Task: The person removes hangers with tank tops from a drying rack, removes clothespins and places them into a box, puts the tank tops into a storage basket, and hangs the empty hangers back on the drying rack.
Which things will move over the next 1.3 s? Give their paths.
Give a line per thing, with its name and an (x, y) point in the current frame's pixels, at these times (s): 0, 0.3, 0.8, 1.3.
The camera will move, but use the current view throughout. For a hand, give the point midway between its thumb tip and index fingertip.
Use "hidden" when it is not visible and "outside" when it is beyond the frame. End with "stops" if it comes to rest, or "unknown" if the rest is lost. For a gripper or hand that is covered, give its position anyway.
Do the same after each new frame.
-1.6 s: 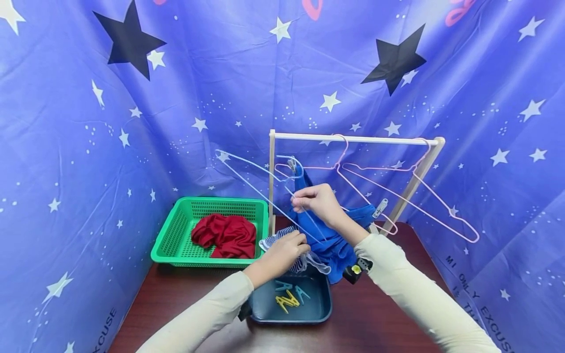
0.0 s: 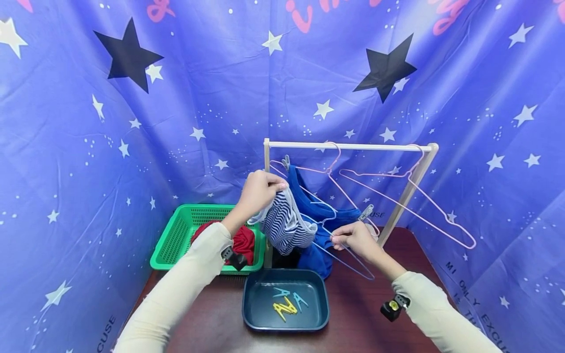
navy and white striped tank top: (285, 222) (281, 214) (273, 201) (249, 176)
left hand: (294, 184) (290, 166) (267, 130) (228, 82)

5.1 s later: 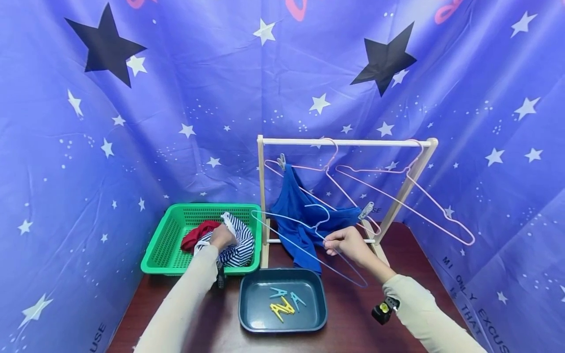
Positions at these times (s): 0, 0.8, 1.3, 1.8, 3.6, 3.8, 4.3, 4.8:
navy and white striped tank top: (237, 244) (237, 245) (227, 244) (217, 243) stops
light blue wire hanger: (313, 239) (311, 241) (313, 239) (314, 237) (336, 198) (359, 179) (418, 168) (434, 186)
right hand: (332, 244) (330, 246) (331, 245) (332, 243) (375, 194) (397, 178) (463, 168) (474, 189)

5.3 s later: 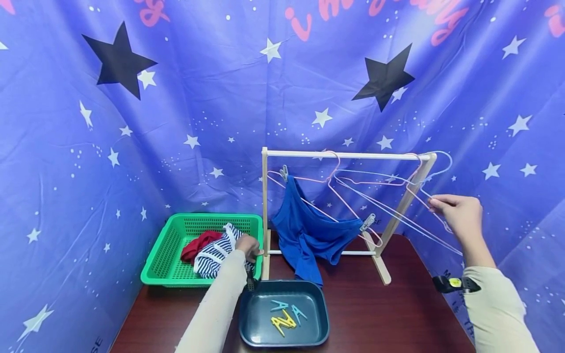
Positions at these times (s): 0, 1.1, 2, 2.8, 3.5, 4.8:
light blue wire hanger: (408, 204) (393, 205) stops
pink wire hanger: (326, 199) (326, 199) (326, 199) (326, 199) (326, 199) (336, 181)
blue tank top: (310, 230) (310, 230) (310, 230) (310, 230) (310, 230) (316, 219)
gray clothespin: (284, 174) (284, 174) (284, 174) (284, 174) (284, 174) (289, 162)
right hand: (437, 199) (414, 196) (418, 195) (371, 180) (344, 195) (360, 179)

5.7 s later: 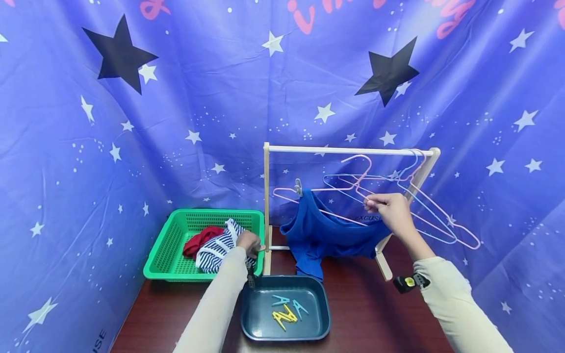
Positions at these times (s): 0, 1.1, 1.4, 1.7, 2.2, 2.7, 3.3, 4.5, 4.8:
pink wire hanger: (346, 205) (328, 229) (323, 229) (320, 229) stops
blue tank top: (327, 234) (320, 252) (318, 253) stops
gray clothespin: (298, 186) (282, 218) (279, 219) (276, 219) stops
left hand: (262, 248) (262, 250) (263, 250) (263, 251) (262, 250) (263, 249) (269, 248) (280, 218) (281, 219)
right hand: (375, 201) (355, 225) (351, 226) (348, 225) stops

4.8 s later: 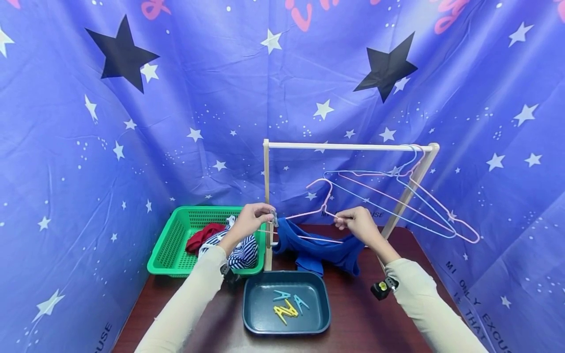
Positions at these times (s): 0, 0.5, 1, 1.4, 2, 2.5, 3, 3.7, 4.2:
gray clothespin: (274, 217) (272, 222) (272, 224) (271, 224) (268, 222) (266, 221) (273, 223) (297, 248) (306, 272)
left hand: (281, 215) (280, 215) (281, 216) (281, 216) (276, 214) (274, 213) (283, 217) (310, 246) (320, 273)

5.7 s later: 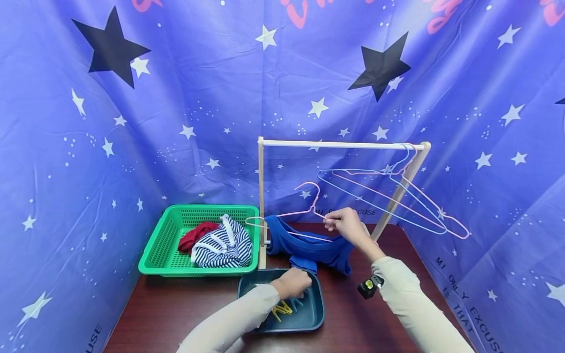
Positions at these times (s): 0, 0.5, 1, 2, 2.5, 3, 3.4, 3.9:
pink wire hanger: (308, 223) (322, 224) (335, 225) (319, 234) (307, 236) (298, 237) stops
blue tank top: (309, 246) (314, 246) (317, 245) (303, 242) (291, 234) (287, 236) stops
gray clothespin: hidden hidden hidden (351, 267) (332, 265) (329, 267) (326, 269) (323, 272)
left hand: (311, 295) (310, 297) (312, 300) (322, 282) (334, 266) (340, 270) stops
right hand: (334, 221) (347, 221) (358, 224) (331, 236) (314, 233) (306, 235) (305, 238) (306, 240)

